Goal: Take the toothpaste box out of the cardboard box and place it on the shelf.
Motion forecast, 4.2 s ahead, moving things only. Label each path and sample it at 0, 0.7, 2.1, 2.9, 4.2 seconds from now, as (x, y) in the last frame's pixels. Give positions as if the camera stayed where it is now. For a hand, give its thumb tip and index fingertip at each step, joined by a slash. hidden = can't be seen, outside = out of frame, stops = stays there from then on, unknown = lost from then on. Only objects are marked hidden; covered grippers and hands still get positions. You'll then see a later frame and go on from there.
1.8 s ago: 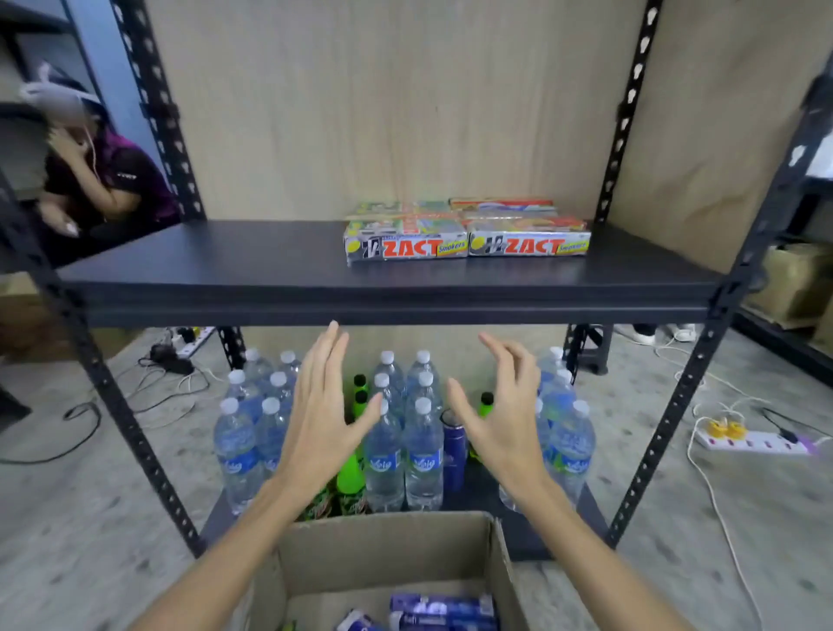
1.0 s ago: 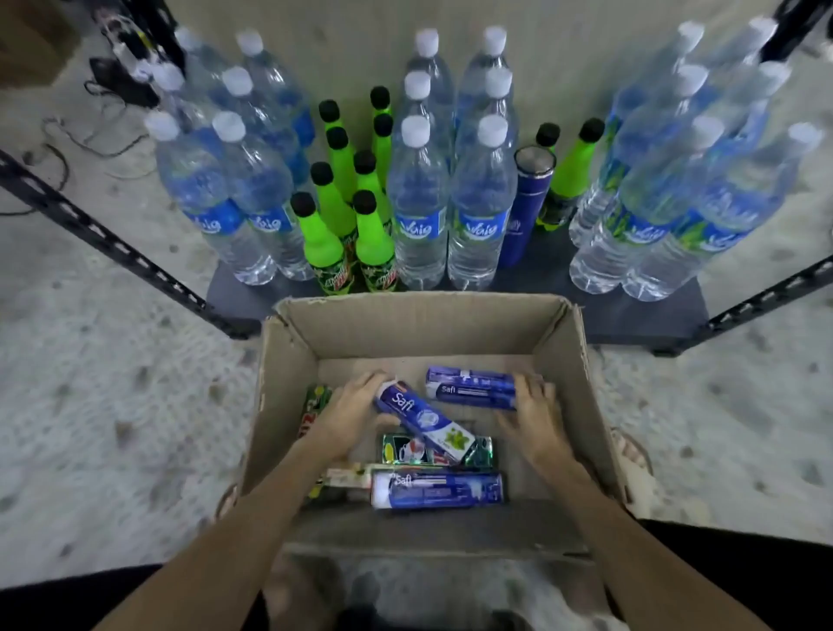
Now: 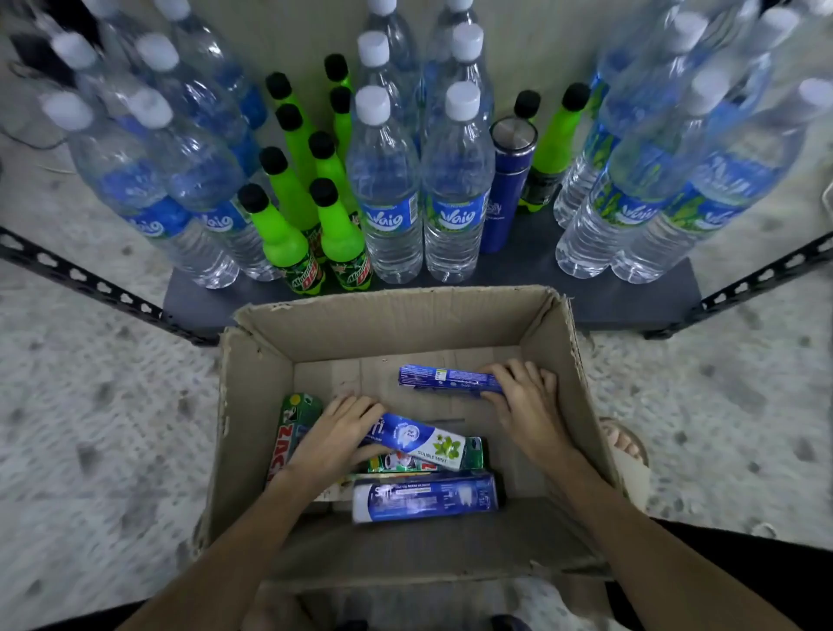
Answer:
blue Safi toothpaste box: (453, 380) (526, 181) hidden hidden hidden
left hand: (394, 448)/(387, 412) (270, 356)/(238, 242) unknown
right hand: (490, 394)/(484, 375) (625, 232)/(626, 166) unknown

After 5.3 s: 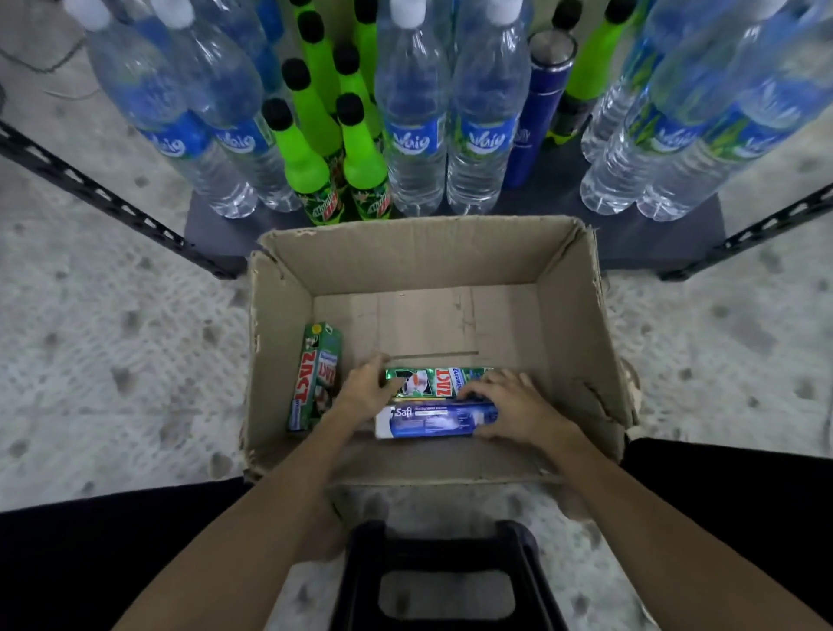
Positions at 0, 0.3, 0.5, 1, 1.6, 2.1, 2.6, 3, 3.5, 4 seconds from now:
blue Safi toothpaste box with white end: (436, 419) (436, 416) (438, 383) (455, 356) (469, 334) (632, 168) hidden hidden hidden hidden
green Zact toothpaste box: (436, 381) (440, 380) (434, 347) (412, 305) (409, 280) outside hidden hidden hidden hidden
left hand: (403, 383)/(392, 365) (411, 381)/(402, 369) (402, 342)/(393, 335) (379, 338)/(376, 298) (371, 310)/(366, 274) (269, 147)/(233, 8) unknown
right hand: (473, 430)/(459, 393) (475, 427)/(463, 387) (475, 406)/(470, 365) (492, 388)/(489, 345) (511, 359)/(507, 317) (759, 249)/(821, 92) unknown

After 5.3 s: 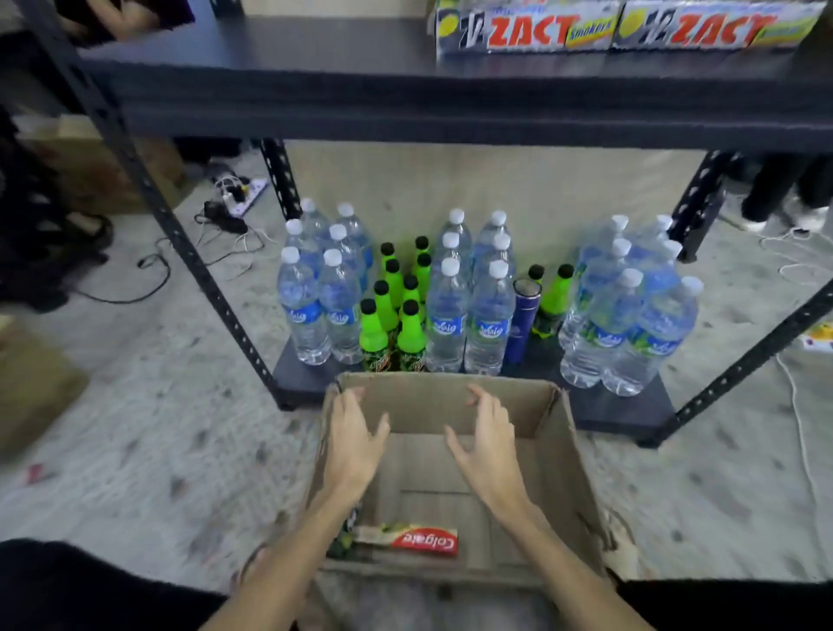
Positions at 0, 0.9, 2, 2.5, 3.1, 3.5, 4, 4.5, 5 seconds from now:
green Zact toothpaste box: (344, 536) (354, 476) (417, 426) (440, 304) outside outside outside outside outside
red and cream Colgate toothpaste box: (405, 539) (406, 524) (481, 469) (546, 333) (657, 124) (679, 10) (667, 19) (653, 22) (707, 20)
left hand: (387, 413)/(366, 397) (364, 505)/(354, 469) (408, 450)/(403, 424) (425, 327)/(414, 288) (491, 52)/outside outside outside outside outside
right hand: (447, 430)/(467, 387) (430, 538)/(421, 481) (511, 481)/(510, 440) (589, 357)/(603, 306) (787, 112)/outside outside outside outside outside

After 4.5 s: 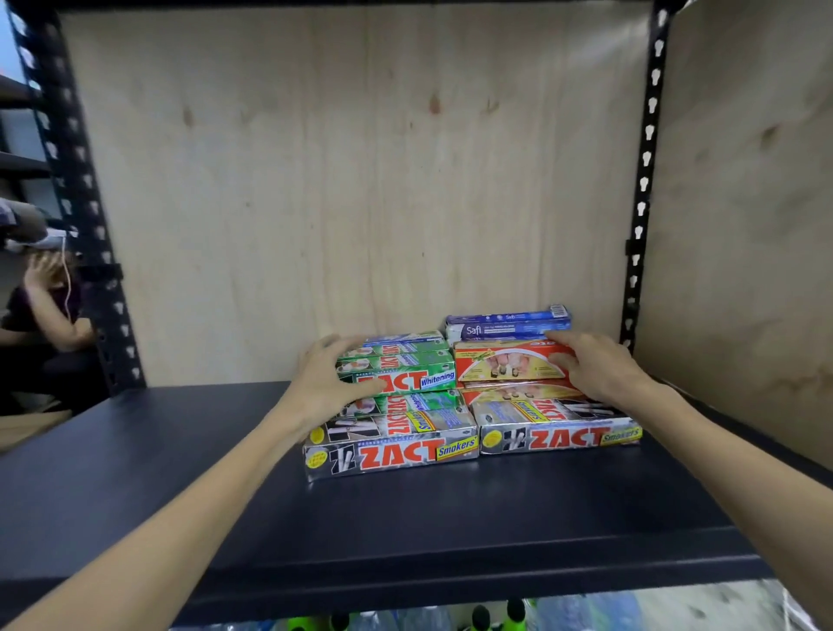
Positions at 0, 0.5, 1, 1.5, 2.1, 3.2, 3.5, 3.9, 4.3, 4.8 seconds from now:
green Zact toothpaste box: (394, 347) (394, 347) (394, 347) (394, 347) (394, 347) (394, 347) (394, 347) (379, 364) (365, 368) (266, 379)
green Zact toothpaste box: (396, 372) (383, 376) (339, 380) (205, 402) (193, 382) (182, 377) stops
red and cream Colgate toothpaste box: (518, 362) (551, 358) stops
left hand: (389, 385)/(371, 339) (334, 377)/(323, 351) (290, 381)/(291, 353) (156, 408)/(156, 378) (165, 394)/(150, 375) (178, 383)/(159, 355) (252, 368)/(248, 347) (338, 371)/(336, 345) (318, 372)/(320, 352) (212, 383)/(214, 366)
right hand: (549, 355)/(550, 329) (447, 363)/(448, 341) (380, 378)/(413, 381) (231, 408)/(263, 392) (228, 381)/(245, 349) (210, 377)/(251, 349) (256, 352)/(286, 322) (402, 361)/(433, 336) (389, 362)/(413, 349) (287, 376)/(324, 351)

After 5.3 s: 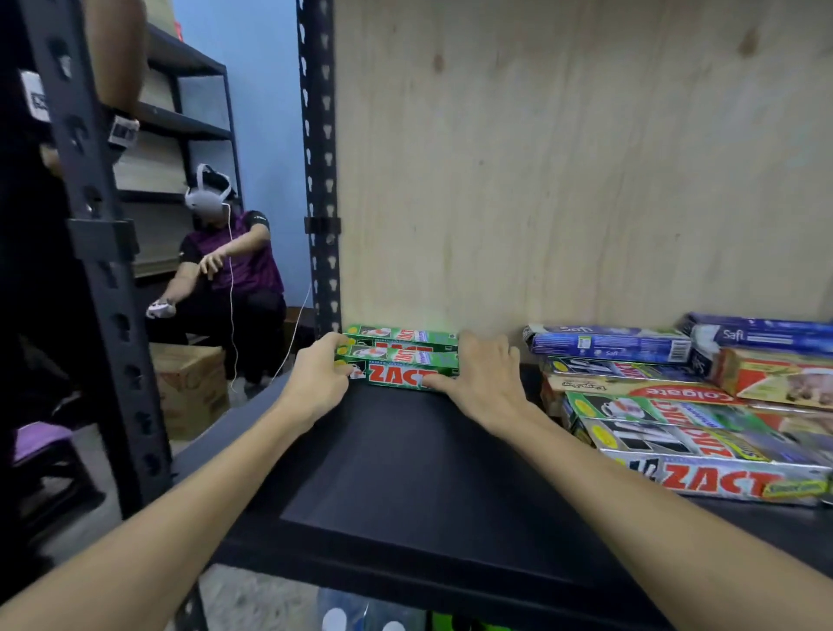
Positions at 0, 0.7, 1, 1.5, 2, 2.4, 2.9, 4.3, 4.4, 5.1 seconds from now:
green Zact toothpaste box: (401, 367) (393, 358) (393, 350) stops
green Zact toothpaste box: (664, 411) (664, 411) (664, 411) (664, 411) (654, 416) (558, 418) (398, 387) (372, 370) stops
left hand: (342, 371)/(344, 339) (371, 368)/(341, 326) (391, 367)/(352, 320) (478, 391)/(450, 346) (605, 411)/(611, 397) (515, 403)/(515, 416) (368, 397)/(352, 374) (449, 364)/(422, 319) (464, 356)/(443, 314) (578, 351)/(562, 319)
right hand: (422, 371)/(459, 349) (419, 361)/(454, 348) (424, 359)/(467, 335) (528, 377)/(566, 340) (716, 422)/(719, 425) (619, 425)/(610, 413) (434, 403)/(450, 376) (473, 368)/(516, 330) (515, 359)/(557, 318) (752, 366)/(778, 332)

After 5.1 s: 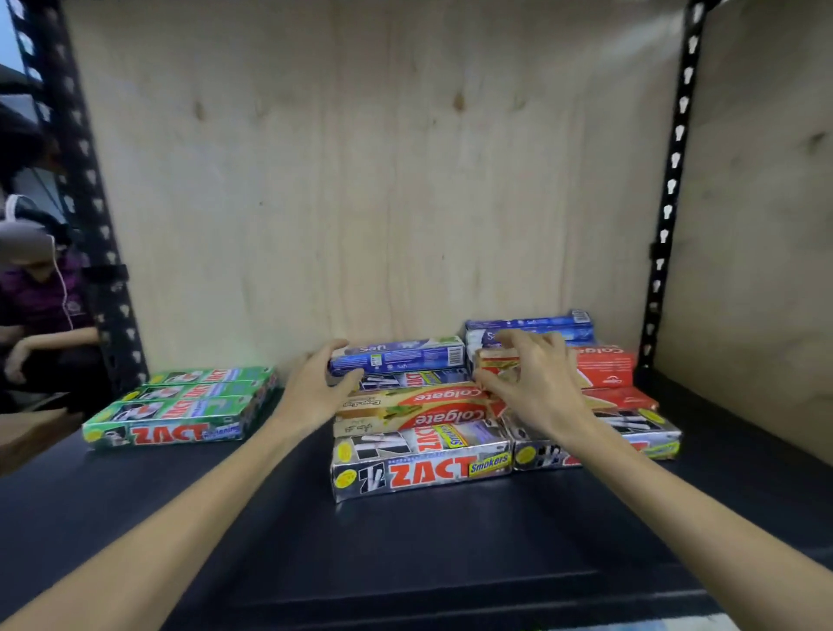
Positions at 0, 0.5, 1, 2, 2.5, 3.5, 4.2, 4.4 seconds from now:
blue Safi toothpaste box with mint leaf: (397, 355) (393, 361) (388, 404) (379, 430) stops
green Zact toothpaste box: hidden hidden (393, 367) (393, 367) (361, 370) (267, 403) (129, 454) (136, 448)
left hand: (359, 371)/(349, 342) (346, 360)/(346, 358) (322, 408)/(319, 392) (349, 365)/(348, 375) (329, 369)/(316, 389) (229, 415)/(206, 398) (89, 467)/(73, 438) (93, 462)/(81, 424)
right hand: (476, 366)/(500, 334) (433, 356)/(440, 333) (436, 397)/(441, 371) (411, 366)/(418, 360) (410, 356)/(411, 351) (307, 410)/(353, 356) (171, 459)/(219, 418) (178, 451)/(230, 416)

